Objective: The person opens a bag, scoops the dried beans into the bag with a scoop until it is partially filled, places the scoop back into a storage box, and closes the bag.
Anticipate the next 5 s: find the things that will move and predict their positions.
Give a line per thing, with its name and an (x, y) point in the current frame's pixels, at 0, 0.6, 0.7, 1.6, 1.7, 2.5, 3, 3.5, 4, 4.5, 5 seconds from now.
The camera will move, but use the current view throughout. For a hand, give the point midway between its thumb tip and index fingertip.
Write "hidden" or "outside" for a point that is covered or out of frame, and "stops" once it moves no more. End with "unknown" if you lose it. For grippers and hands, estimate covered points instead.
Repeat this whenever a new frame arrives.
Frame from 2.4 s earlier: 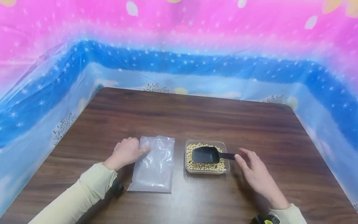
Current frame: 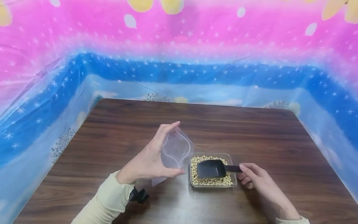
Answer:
clear plastic zip bag: (175, 154) (175, 155) (175, 155) (176, 157) (176, 157) (177, 159) (176, 160) (177, 158) (177, 158) (177, 159) (184, 159)
black plastic scoop: (216, 169) (234, 162) (233, 164) (224, 163) (225, 161) (215, 138) (212, 138) (229, 153) (217, 162) (224, 156) (233, 135)
left hand: (178, 146) (178, 145) (178, 145) (180, 145) (181, 146) (183, 149) (184, 148) (181, 144) (182, 144) (182, 144) (191, 143)
right hand: (234, 162) (251, 148) (249, 149) (238, 154) (241, 153) (245, 130) (240, 129) (240, 137) (225, 147) (232, 143) (247, 126)

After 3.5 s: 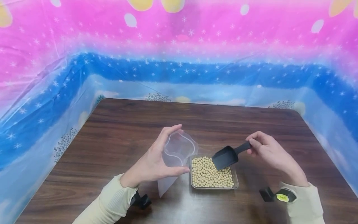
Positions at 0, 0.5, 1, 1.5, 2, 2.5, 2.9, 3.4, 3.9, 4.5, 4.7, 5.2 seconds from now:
clear plastic zip bag: (177, 159) (177, 159) (178, 161) (185, 161) (185, 163) (185, 164) (181, 164) stops
black plastic scoop: (229, 156) (216, 164) (223, 158) (231, 136) (218, 140) (232, 143) (243, 164) (227, 169) (228, 165) (223, 142) (210, 145) (233, 149)
left hand: (181, 146) (181, 146) (182, 146) (191, 144) (194, 147) (191, 148) (186, 148) (185, 148) (186, 149) stops
right hand: (242, 139) (226, 149) (234, 144) (249, 128) (246, 130) (257, 130) (256, 149) (244, 159) (246, 158) (251, 136) (238, 136) (254, 136)

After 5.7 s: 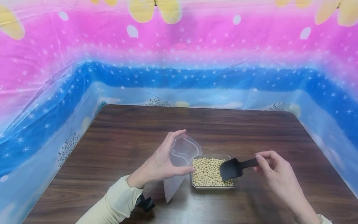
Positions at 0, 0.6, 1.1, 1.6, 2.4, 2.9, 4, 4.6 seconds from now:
black plastic scoop: (235, 168) (223, 170) (230, 159) (220, 143) (240, 164) (227, 170) (234, 145) (216, 141)
right hand: (248, 153) (239, 160) (247, 154) (248, 136) (250, 147) (241, 159) (254, 141) (242, 133)

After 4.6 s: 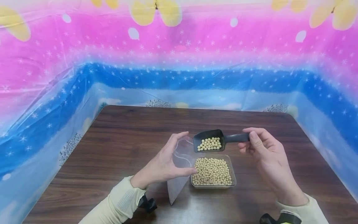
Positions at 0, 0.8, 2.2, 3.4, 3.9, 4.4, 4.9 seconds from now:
black plastic scoop: (215, 140) (239, 154) (224, 168) (215, 134) (214, 135) (217, 134) (224, 136)
right hand: (240, 132) (255, 139) (240, 160) (239, 129) (239, 126) (242, 125) (251, 126)

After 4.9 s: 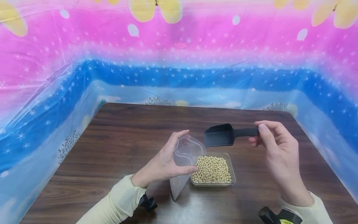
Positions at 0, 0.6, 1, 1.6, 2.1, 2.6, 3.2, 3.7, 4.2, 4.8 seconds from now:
black plastic scoop: (224, 134) (235, 163) (228, 166) (225, 170) (229, 164) (239, 148) (223, 141) stops
right hand: (251, 125) (239, 150) (237, 153) (238, 159) (243, 156) (257, 144) (248, 137) (245, 137) (246, 136) (247, 134)

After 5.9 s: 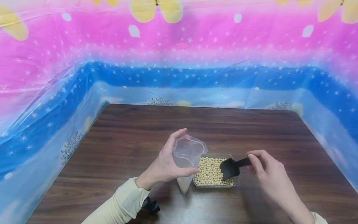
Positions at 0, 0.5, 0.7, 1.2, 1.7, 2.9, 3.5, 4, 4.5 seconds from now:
black plastic scoop: (233, 167) (226, 170) (225, 171) (226, 170) (234, 161) (218, 139) (217, 139) (217, 141) (217, 144)
right hand: (240, 153) (240, 161) (239, 162) (243, 162) (250, 156) (245, 136) (245, 135) (245, 135) (244, 137)

